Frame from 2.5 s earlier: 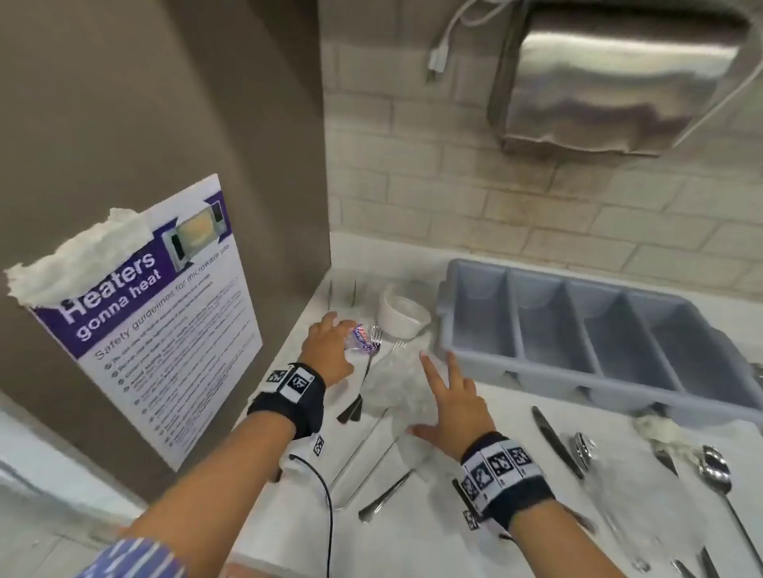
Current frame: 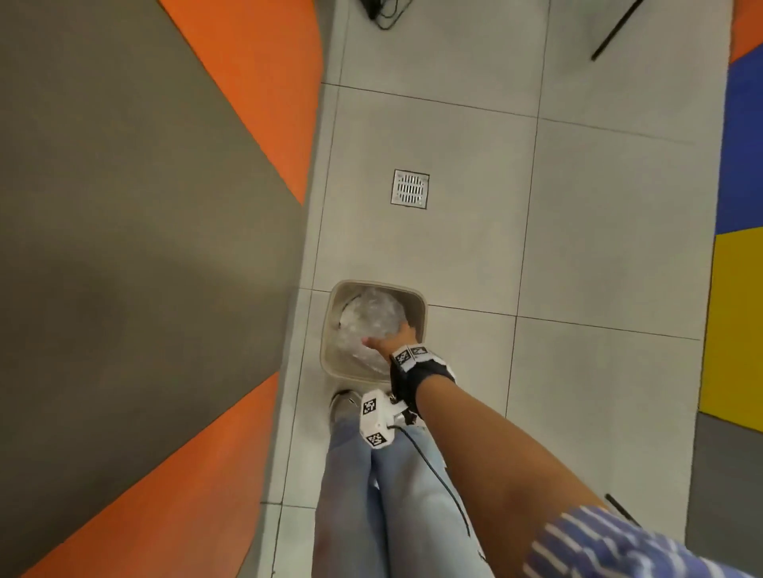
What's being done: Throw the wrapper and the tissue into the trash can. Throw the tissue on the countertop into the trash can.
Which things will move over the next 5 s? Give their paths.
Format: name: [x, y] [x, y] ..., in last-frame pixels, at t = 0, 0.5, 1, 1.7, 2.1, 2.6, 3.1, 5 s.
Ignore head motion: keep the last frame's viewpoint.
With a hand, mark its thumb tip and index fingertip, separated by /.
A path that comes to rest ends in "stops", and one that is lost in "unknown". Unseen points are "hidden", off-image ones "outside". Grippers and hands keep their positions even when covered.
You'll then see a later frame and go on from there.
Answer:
clear plastic bag: [372, 319] [349, 431] hidden hidden hidden hidden hidden hidden
right hand: [361, 342]/[401, 323] [454, 496]/[436, 473] unknown

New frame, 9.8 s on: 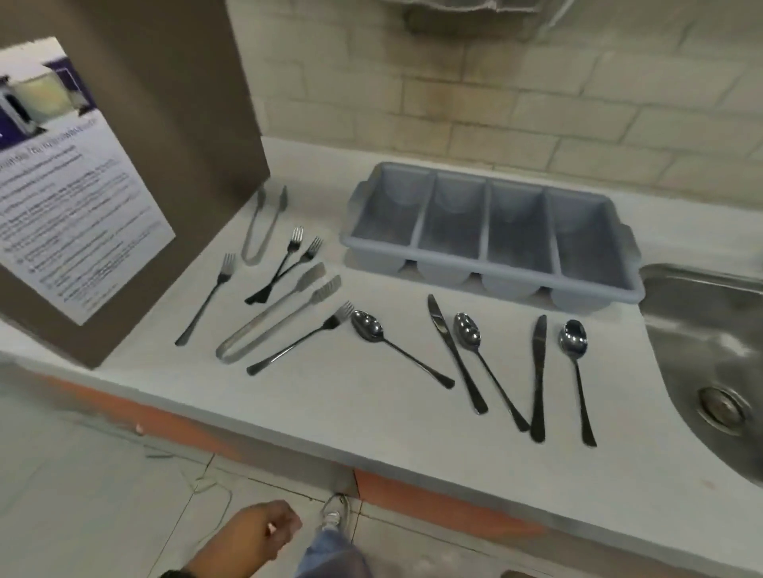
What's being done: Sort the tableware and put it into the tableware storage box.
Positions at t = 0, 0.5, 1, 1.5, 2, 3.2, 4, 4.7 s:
steel fork: [304, 338] [320, 329] [311, 305] [365, 228] [390, 223] stops
steel spoon: [399, 348] [399, 353] [456, 238] [446, 232] stops
steel spoon: [490, 369] [490, 369] [490, 369] [490, 369] [479, 358] [448, 230] stops
steel table knife: [457, 354] [457, 354] [457, 354] [457, 354] [457, 354] [383, 333] [429, 261] [509, 237]
steel table knife: [539, 378] [539, 378] [539, 378] [539, 378] [539, 378] [539, 378] [520, 368] [644, 332]

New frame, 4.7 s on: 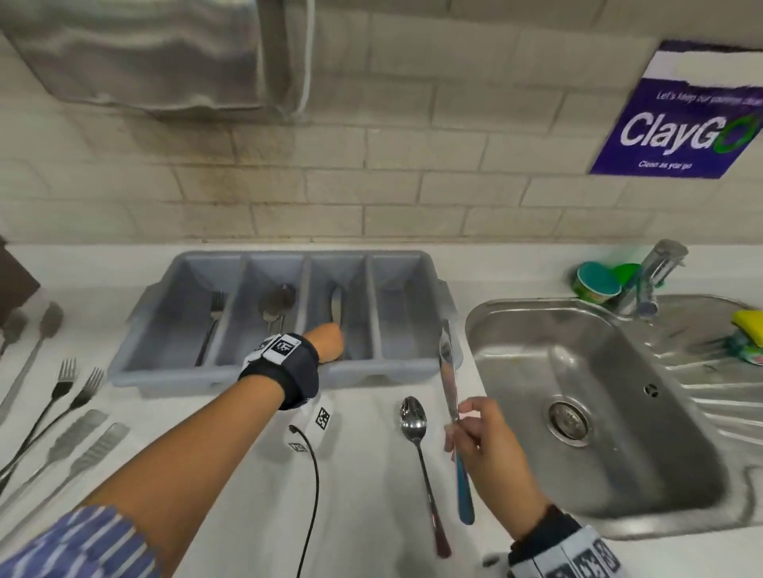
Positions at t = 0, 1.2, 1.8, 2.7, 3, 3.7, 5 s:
pair of steel forks: [48, 423] [48, 423] [48, 423] [48, 423] [48, 423] [68, 412] [203, 322]
steel spoon: [424, 474] hidden hidden [270, 315] stops
steel table knife: [455, 423] [340, 324] stops
long steel tongs: [48, 483] [48, 483] [48, 483] [48, 483] [48, 483] [102, 493] [395, 304]

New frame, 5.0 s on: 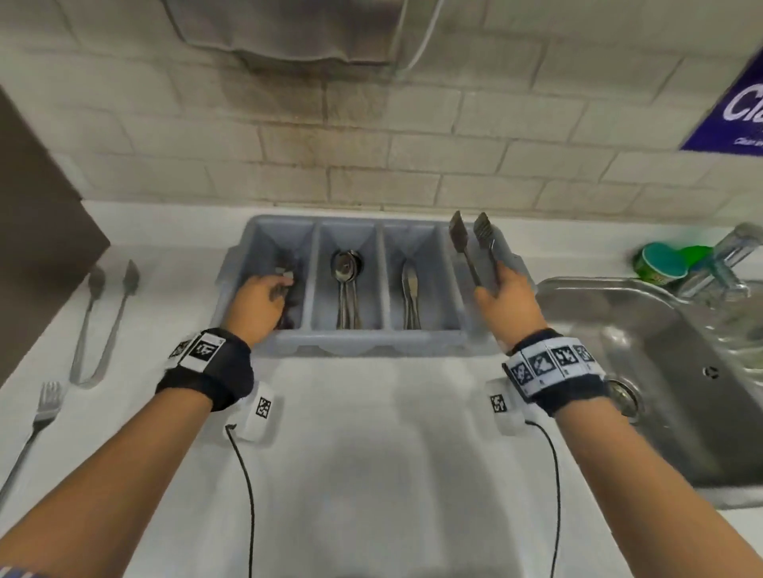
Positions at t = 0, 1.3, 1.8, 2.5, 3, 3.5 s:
steel fork: [29, 443] [29, 443] [132, 384] [288, 295] [270, 269] hidden
long steel tongs: [486, 277] hidden hidden [460, 286] stops
short steel tongs: [103, 324] [103, 324] [103, 324] [99, 318] [110, 314] [244, 256]

